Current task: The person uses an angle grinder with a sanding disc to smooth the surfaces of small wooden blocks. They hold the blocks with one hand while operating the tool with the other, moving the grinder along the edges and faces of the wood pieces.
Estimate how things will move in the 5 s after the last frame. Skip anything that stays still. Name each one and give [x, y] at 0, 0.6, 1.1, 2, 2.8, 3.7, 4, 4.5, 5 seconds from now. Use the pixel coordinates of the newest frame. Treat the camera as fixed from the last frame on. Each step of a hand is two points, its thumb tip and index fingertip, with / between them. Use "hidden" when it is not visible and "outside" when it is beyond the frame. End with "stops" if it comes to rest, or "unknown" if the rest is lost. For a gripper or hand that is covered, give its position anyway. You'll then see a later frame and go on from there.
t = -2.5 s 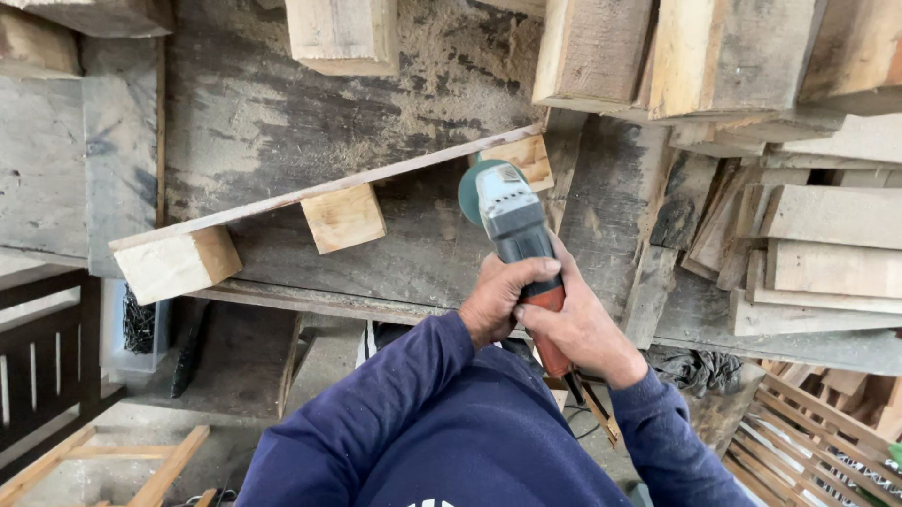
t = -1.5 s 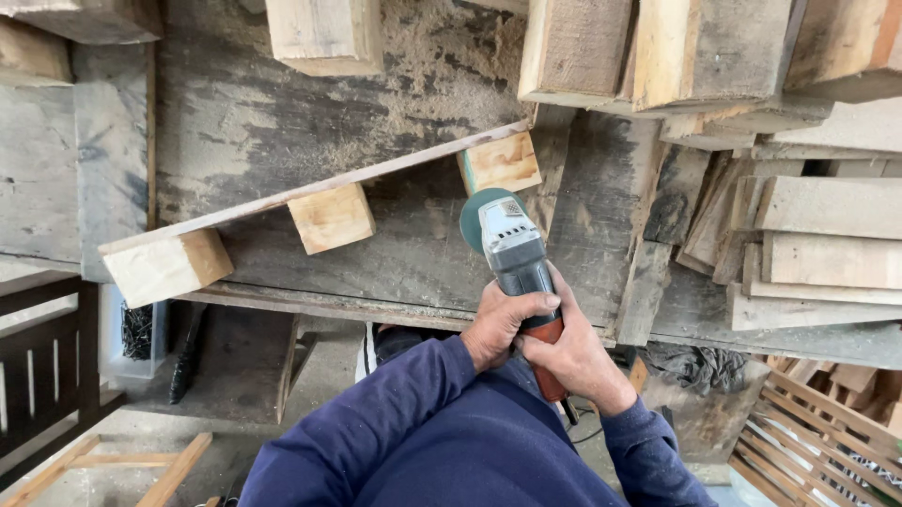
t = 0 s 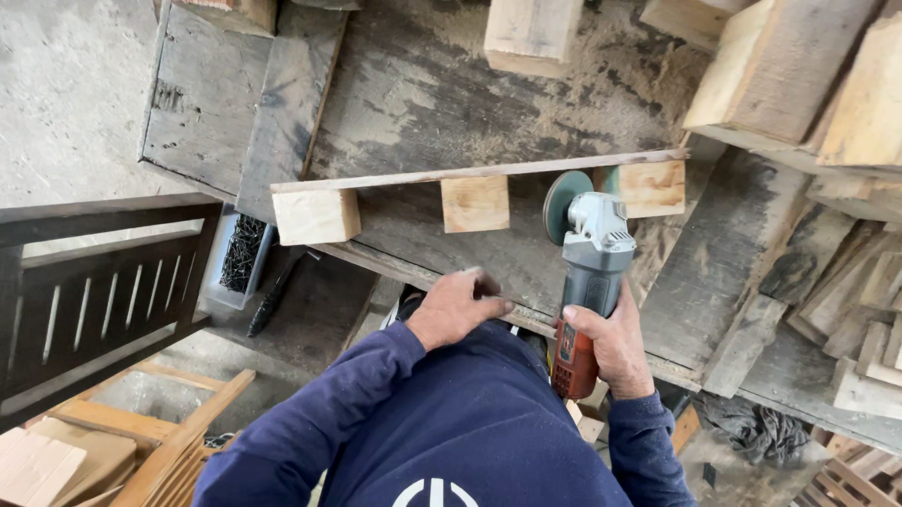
angle grinder with green sanding disc: [589, 289] [505, 239] [496, 233] [518, 239] [555, 238] [545, 240] [546, 253] [561, 313] [549, 333]
left hand: [508, 307]/[488, 292] [537, 249]/[540, 240] [523, 238]/[527, 232] [546, 241]/[552, 235] [584, 248]/[587, 242] [576, 264]/[578, 259] [574, 273]/[576, 265] [591, 331]/[589, 316] [577, 351]/[572, 325]
right hand: [569, 310]/[586, 270] [498, 281]/[531, 221] [488, 267]/[511, 219] [512, 272]/[539, 215] [547, 273]/[574, 228] [537, 283]/[573, 239] [532, 294]/[565, 255] [545, 349]/[566, 300] [535, 371]/[561, 319]

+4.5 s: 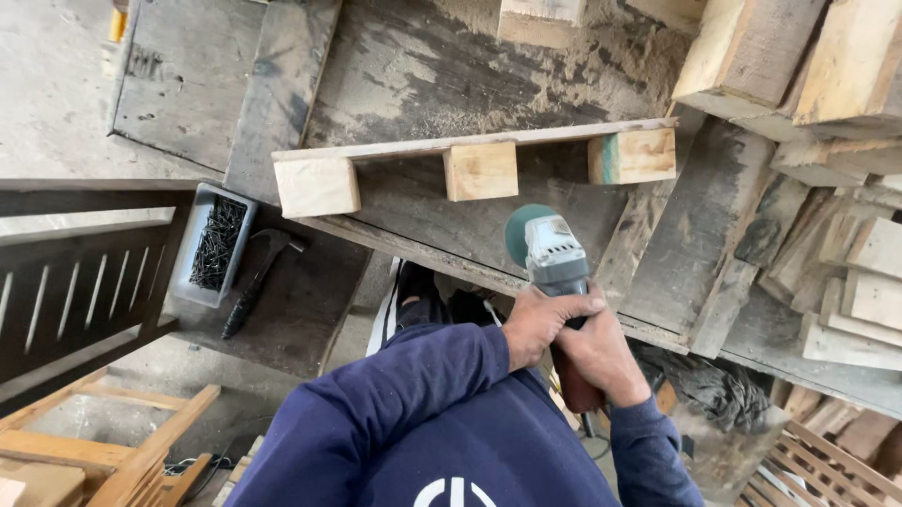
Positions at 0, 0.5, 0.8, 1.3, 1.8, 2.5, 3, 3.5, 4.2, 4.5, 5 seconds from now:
angle grinder with green sanding disc: [562, 289] [553, 308] [517, 280] [491, 253] [455, 265] [408, 247] [398, 246] [378, 214] [399, 258] [463, 252] [567, 212]
left hand: [593, 303]/[587, 291] [582, 322]/[574, 300] [547, 292]/[542, 275] [518, 265]/[520, 254] [485, 275]/[484, 260] [436, 241]/[436, 230] [424, 233]/[425, 223] [409, 226]/[415, 219] [426, 251]/[425, 239] [462, 281]/[457, 240] [492, 324]/[496, 275]
right hand: [551, 322]/[566, 277] [541, 345]/[562, 294] [504, 316]/[533, 265] [480, 284]/[514, 239] [444, 298]/[469, 246] [394, 279]/[413, 221] [400, 279]/[412, 224] [392, 254]/[402, 208] [403, 299]/[415, 240] [454, 286]/[473, 236] [557, 221]/[539, 218]

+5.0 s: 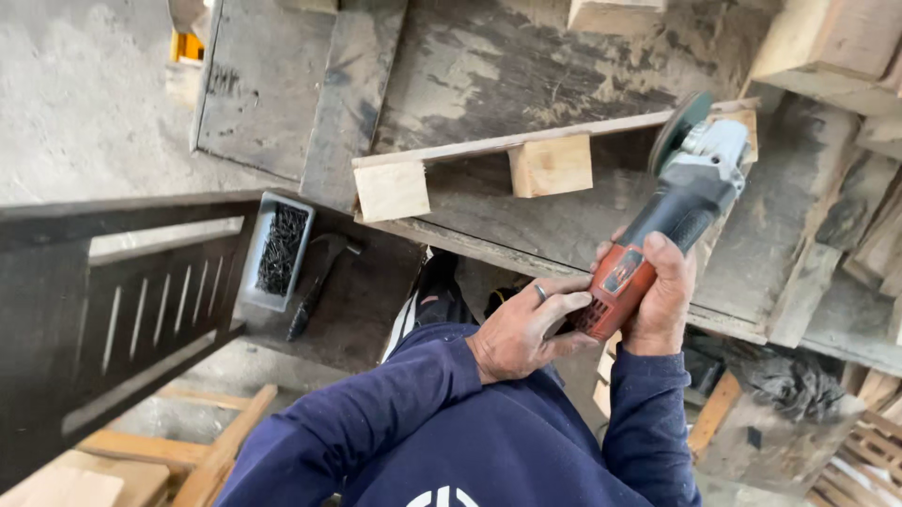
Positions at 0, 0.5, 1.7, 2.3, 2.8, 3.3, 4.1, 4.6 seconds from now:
angle grinder with green sanding disc: [665, 225] [702, 277] [737, 314] [729, 300] [721, 293] [727, 298] [671, 228] [656, 199]
wooden plank with three blocks attached: [550, 152] [550, 152] [583, 68] [543, 142] [569, 141] [554, 163] [561, 149] [559, 146]
left hand: [583, 343]/[588, 294] [563, 341]/[590, 279] [566, 160]/[561, 130] [503, 223]/[488, 190] [569, 191]/[569, 106] [557, 210]/[548, 130] [452, 169]/[425, 151] [451, 156]/[435, 148]
right hand: [655, 236]/[627, 231] [694, 288]/[661, 269] [723, 326]/[704, 308] [714, 318]/[683, 297] [714, 304]/[699, 285] [715, 306]/[694, 290] [658, 244]/[642, 237] [636, 220]/[628, 214]

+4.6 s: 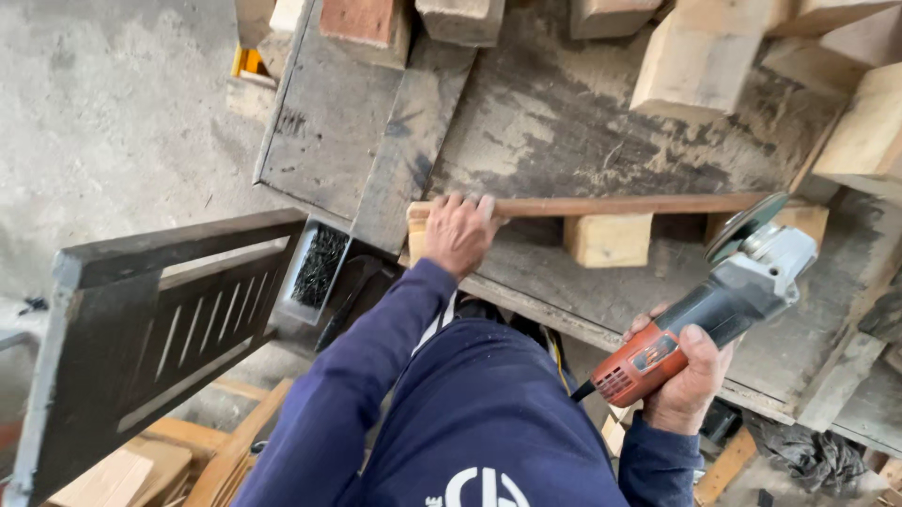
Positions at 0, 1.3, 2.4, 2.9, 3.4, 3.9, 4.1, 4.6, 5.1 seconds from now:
angle grinder with green sanding disc: [712, 313] [815, 416] [892, 445] [864, 446] [838, 427] [832, 440] [833, 432] [835, 360] [699, 369]
wooden plank with three blocks attached: [609, 224] [611, 207] [615, 206] [599, 211] stops
stacked pallet runner with pale end block: [863, 135] [863, 135] [863, 135] [880, 115] outside outside outside [896, 85] [896, 85]
left hand: [499, 222]/[484, 212] [629, 270]/[627, 158] [800, 262]/[781, 156] outside/[893, 104] outside outside outside [795, 486]/[758, 414] [682, 492]/[643, 400]
right hand: [690, 335]/[679, 317] [798, 425]/[787, 394] [883, 461]/[868, 428] [859, 456]/[843, 432] [829, 435]/[818, 412] [823, 446]/[814, 418] [827, 441]/[810, 417] [821, 390]/[804, 356] [675, 419]/[681, 360]

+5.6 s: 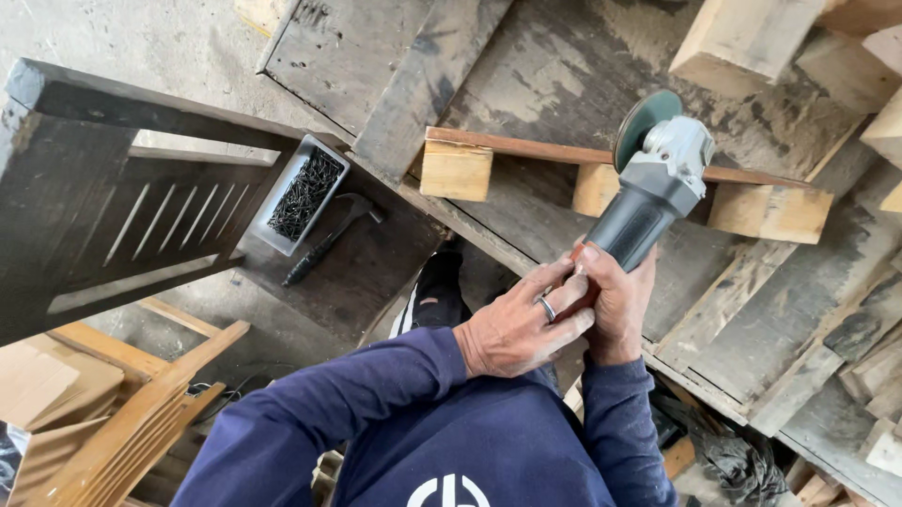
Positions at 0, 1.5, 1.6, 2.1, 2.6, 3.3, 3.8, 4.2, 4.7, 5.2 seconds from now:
angle grinder with green sanding disc: [627, 230] [521, 226] [518, 250] [492, 211] [587, 237] [511, 195] [557, 211] [576, 217] [551, 206] [527, 240]
left hand: [557, 348]/[589, 314] [542, 246]/[547, 239] [540, 241]/[545, 231] [507, 208]/[517, 203] [605, 239]/[612, 233] [526, 187]/[537, 183] [573, 215]/[581, 210] [596, 222]/[603, 217] [566, 201]/[571, 198] [546, 248]/[551, 238]
right hand: [589, 248]/[609, 226] [510, 286]/[550, 217] [499, 293]/[546, 223] [484, 265]/[519, 183] [565, 280]/[614, 214] [499, 236]/[532, 155] [539, 259]/[584, 185] [559, 266]/[607, 196] [535, 248]/[580, 172] [525, 295]/[558, 220]

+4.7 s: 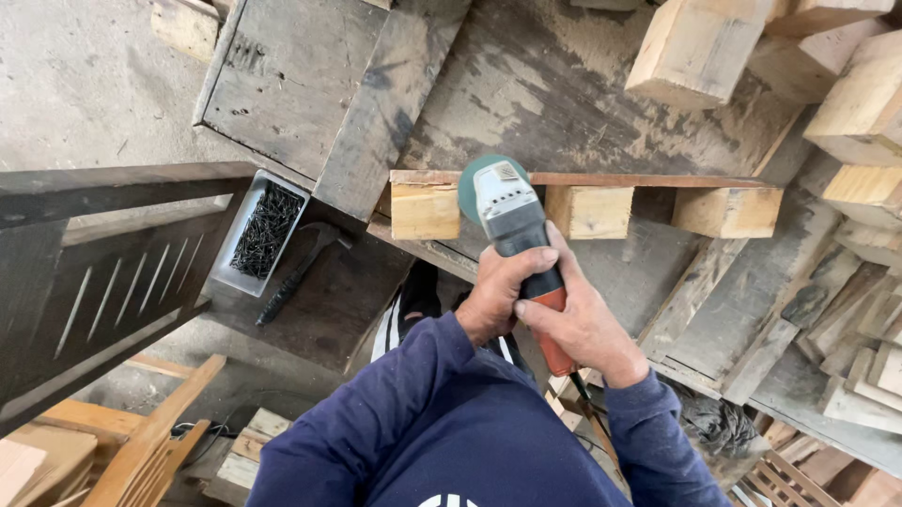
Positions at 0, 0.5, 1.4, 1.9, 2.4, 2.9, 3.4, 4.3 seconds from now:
angle grinder with green sanding disc: [526, 253] [505, 289] [511, 313] [487, 318] [490, 294] [506, 330] [495, 317] [502, 328]
left hand: [540, 248]/[542, 237] [528, 300]/[528, 282] [533, 313]/[532, 294] [508, 311]/[507, 290] [517, 316]/[518, 298] [527, 319]/[525, 296] [516, 334]/[514, 311] [521, 337]/[519, 310]
right hand: [518, 304]/[550, 217] [513, 350]/[532, 262] [514, 370]/[535, 280] [491, 370]/[504, 276] [500, 369]/[514, 281] [505, 375]/[520, 284] [503, 385]/[521, 294] [505, 385]/[524, 297]

